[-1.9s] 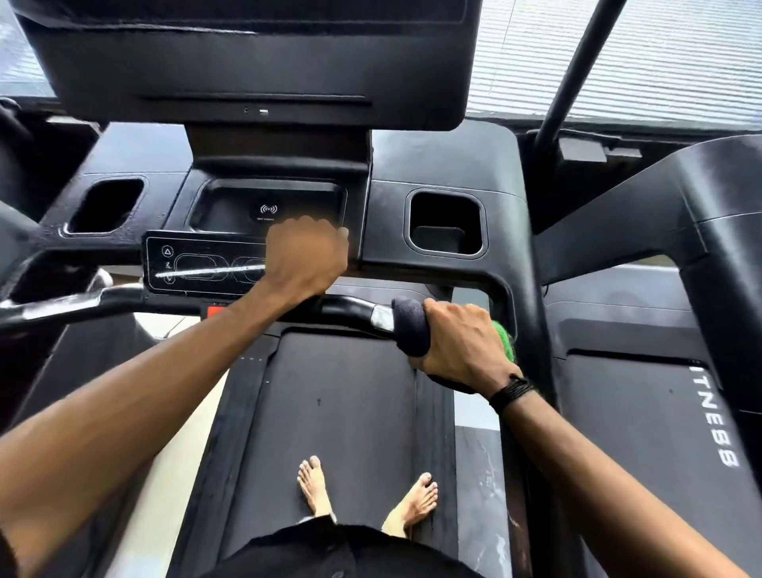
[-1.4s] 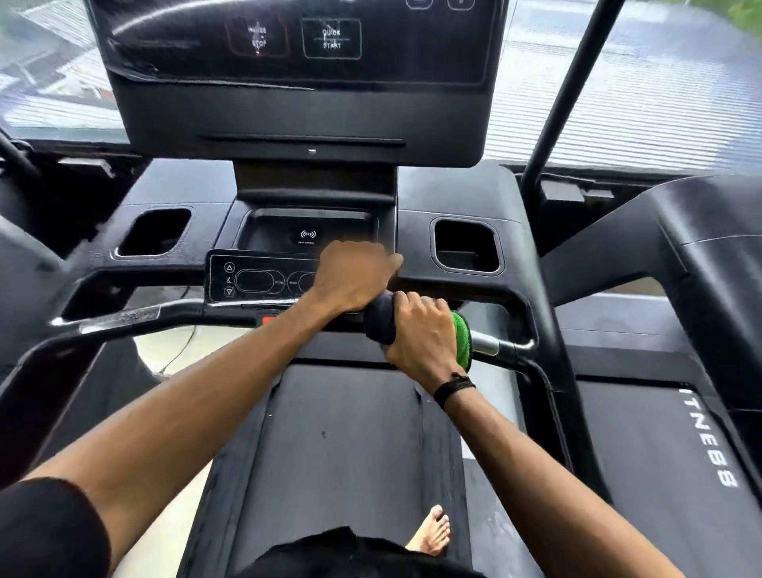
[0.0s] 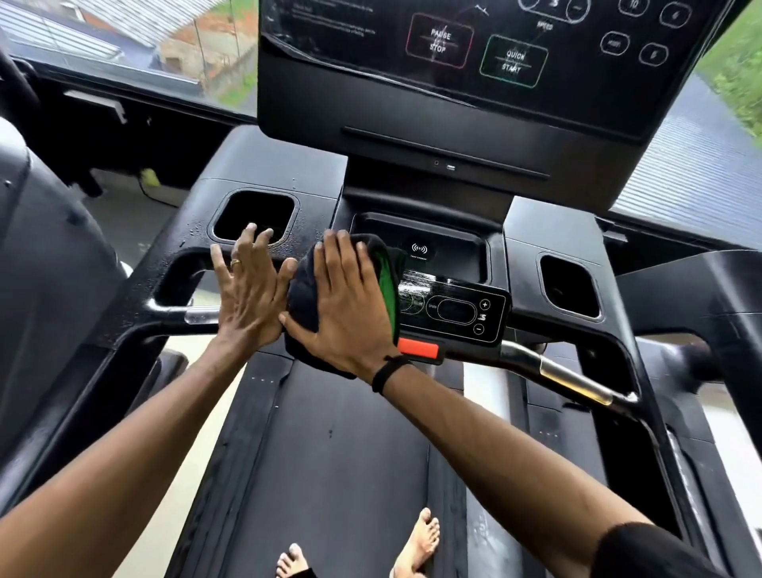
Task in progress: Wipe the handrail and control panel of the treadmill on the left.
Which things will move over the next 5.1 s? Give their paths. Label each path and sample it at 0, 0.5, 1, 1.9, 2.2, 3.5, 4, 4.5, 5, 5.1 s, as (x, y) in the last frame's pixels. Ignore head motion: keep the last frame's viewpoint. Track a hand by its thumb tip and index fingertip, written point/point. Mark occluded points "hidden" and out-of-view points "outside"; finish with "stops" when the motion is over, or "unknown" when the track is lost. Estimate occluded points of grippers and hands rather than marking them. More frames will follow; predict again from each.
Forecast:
dark grey and green cleaning cloth: (343, 304) (417, 333) (500, 347) (497, 252) (421, 230) (379, 226) (441, 249) (430, 232) (346, 230) (342, 229)
left hand: (287, 273)/(281, 252) (293, 266)/(272, 241) (301, 267)/(278, 244) (327, 224)/(302, 199) (325, 226)/(302, 197) (316, 213)/(289, 195) (317, 215)/(292, 197) (322, 217)/(297, 199) (295, 211)/(268, 186) (260, 204)/(230, 181)
right hand: (287, 310)/(330, 244) (392, 348)/(414, 284) (487, 328)/(532, 292) (465, 254)/(490, 228) (386, 236)/(405, 192) (355, 239)/(350, 200) (446, 284)/(423, 249) (399, 246)/(407, 210) (336, 269)/(313, 228) (332, 269)/(306, 227)

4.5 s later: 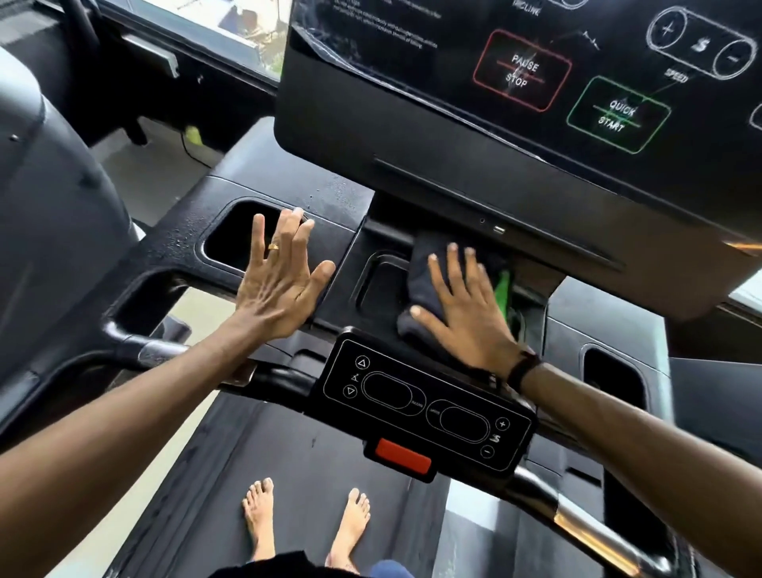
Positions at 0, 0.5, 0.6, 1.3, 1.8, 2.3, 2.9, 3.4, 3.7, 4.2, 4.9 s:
dark grey and green cleaning cloth: (455, 296) (352, 279) (347, 279) (332, 199) (244, 162) (258, 141) (236, 140) (171, 233) (215, 175) (195, 263) (318, 291)
left hand: (327, 259)/(305, 226) (292, 252)/(270, 210) (250, 238)/(225, 199) (198, 214)/(174, 173) (184, 200)/(154, 162) (174, 193)/(145, 160) (172, 190)/(145, 165) (31, 166)/(46, 159) (33, 210)/(32, 202) (105, 191)/(103, 184) (156, 236)/(139, 211)
right hand: (414, 307)/(434, 260) (330, 327)/(315, 267) (324, 328)/(307, 265) (288, 178)/(338, 177) (202, 171)/(218, 144) (216, 151)/(237, 139) (196, 161)/(230, 168) (117, 240)/(124, 233) (171, 185)/(197, 197) (137, 292)/(142, 229) (295, 324)/(326, 258)

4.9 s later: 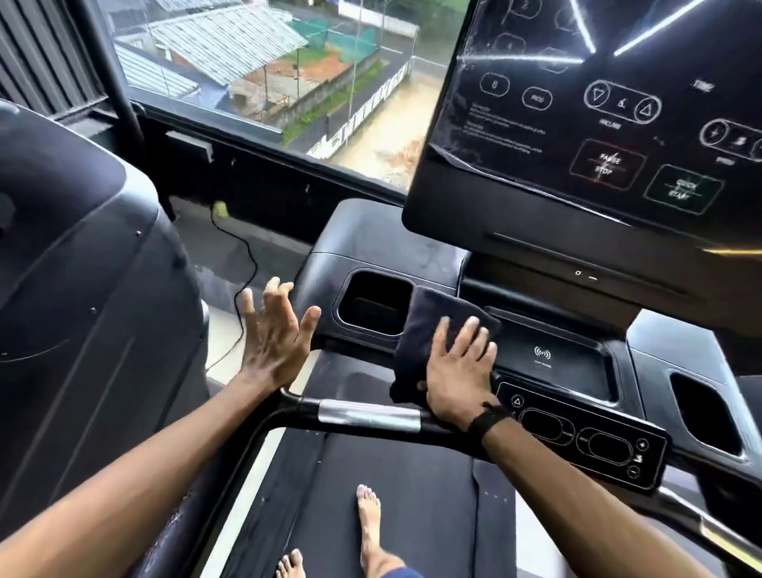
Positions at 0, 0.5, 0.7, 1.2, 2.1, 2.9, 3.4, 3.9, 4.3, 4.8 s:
dark grey and green cleaning cloth: (441, 343) (408, 335) (367, 337) (362, 329) (313, 294) (274, 394) (236, 422) (270, 328) (265, 424) (307, 426)
left hand: (315, 309)/(286, 289) (313, 307)/(282, 285) (309, 304)/(281, 281) (302, 300)/(274, 279) (269, 287)/(247, 277) (141, 408)/(153, 409) (171, 418)/(139, 410) (179, 415)/(148, 401) (176, 425)/(168, 393) (250, 391)/(234, 363)
right hand: (422, 375)/(445, 314) (359, 373)/(384, 304) (309, 343)/(326, 293) (304, 316)/(320, 285) (259, 294)/(252, 263) (232, 406)/(221, 385) (180, 445)/(195, 439) (235, 334)/(263, 325) (246, 451)/(245, 400) (269, 443)/(299, 401)

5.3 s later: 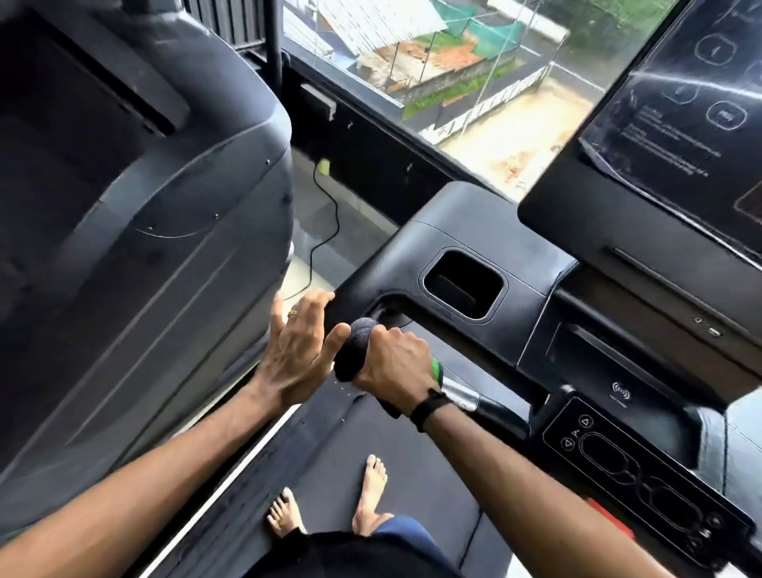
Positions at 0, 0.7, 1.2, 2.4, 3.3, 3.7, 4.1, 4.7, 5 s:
dark grey and green cleaning cloth: (379, 360) (380, 368) (382, 371) (389, 374) (390, 377) (416, 393) (466, 411) (386, 317) (318, 307)
left hand: (344, 321)/(331, 296) (348, 323)/(340, 311) (347, 328)/(339, 314) (343, 329)/(340, 311) (343, 331)/(341, 311) (343, 332)/(339, 311) (339, 328)/(338, 312) (278, 293)/(291, 286) (212, 316)/(234, 316)
right hand: (355, 371)/(378, 357) (352, 378)/(379, 361) (353, 377)/(383, 364) (357, 385)/(381, 371) (357, 386)/(378, 367) (388, 399)/(414, 383) (445, 423)/(466, 392) (362, 310)/(386, 292) (280, 314)/(310, 305)

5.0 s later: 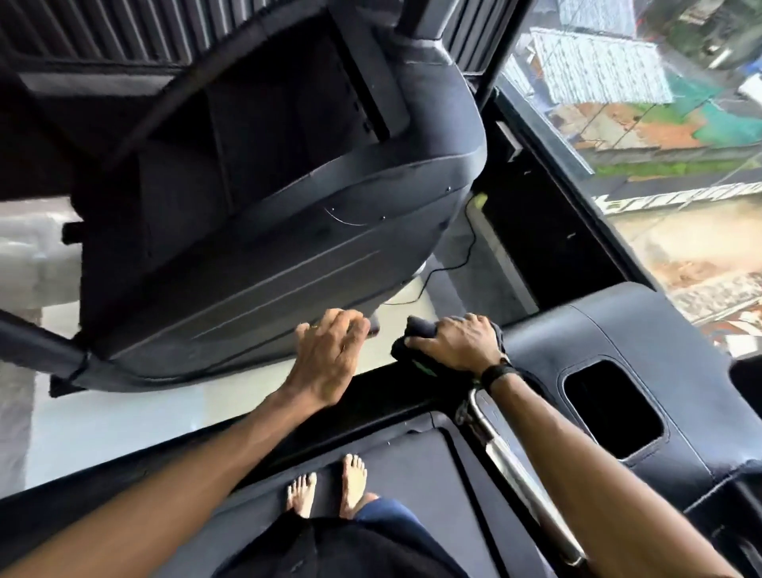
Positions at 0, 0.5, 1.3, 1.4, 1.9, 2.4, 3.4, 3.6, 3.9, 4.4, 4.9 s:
dark grey and green cleaning cloth: (441, 348) (399, 377) (391, 377) (401, 354) (325, 416) (349, 369) (251, 419) (258, 445) (282, 396) (155, 462) (236, 413)
left hand: (362, 320)/(371, 324) (311, 326)/(317, 346) (282, 334)/(282, 354) (279, 343)/(280, 365) (211, 381)/(210, 388) (203, 403)/(186, 400) (14, 451)/(54, 437) (22, 447)/(53, 449) outside/(20, 450) outside/(12, 468) outside
right hand: (406, 338)/(432, 341) (381, 364)/(394, 359) (379, 369)/(382, 362) (378, 351)/(396, 355) (309, 426)/(306, 401) (318, 370)/(315, 376) (213, 414)/(248, 407) (233, 443)/(254, 426) (238, 400)/(258, 399) (117, 464)/(167, 452) (187, 416)/(207, 417)

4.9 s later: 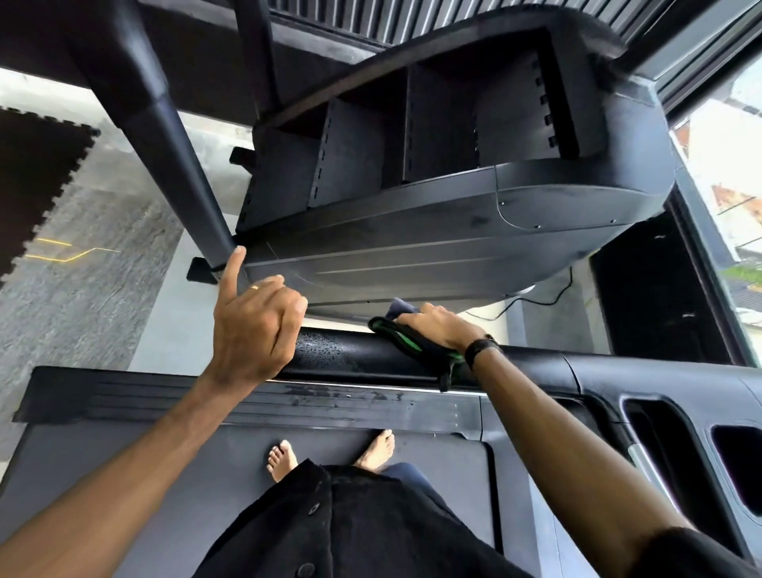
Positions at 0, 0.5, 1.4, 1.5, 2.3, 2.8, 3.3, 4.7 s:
dark grey and green cleaning cloth: (417, 334) (354, 345) (336, 321) (334, 326) (320, 318) (352, 349) (279, 338) (459, 336)
left hand: (288, 288)/(287, 310) (267, 288)/(279, 310) (260, 290)/(264, 274) (260, 292)/(266, 275) (252, 284)/(260, 267) (244, 285)/(256, 266) (200, 279)/(220, 262) (275, 294)/(276, 321)
right hand: (387, 319)/(388, 329) (337, 335)/(357, 337) (305, 309)/(325, 315) (312, 315)/(332, 318) (291, 312)/(290, 320) (343, 340)/(353, 341) (235, 313)/(247, 324) (449, 321)/(463, 336)

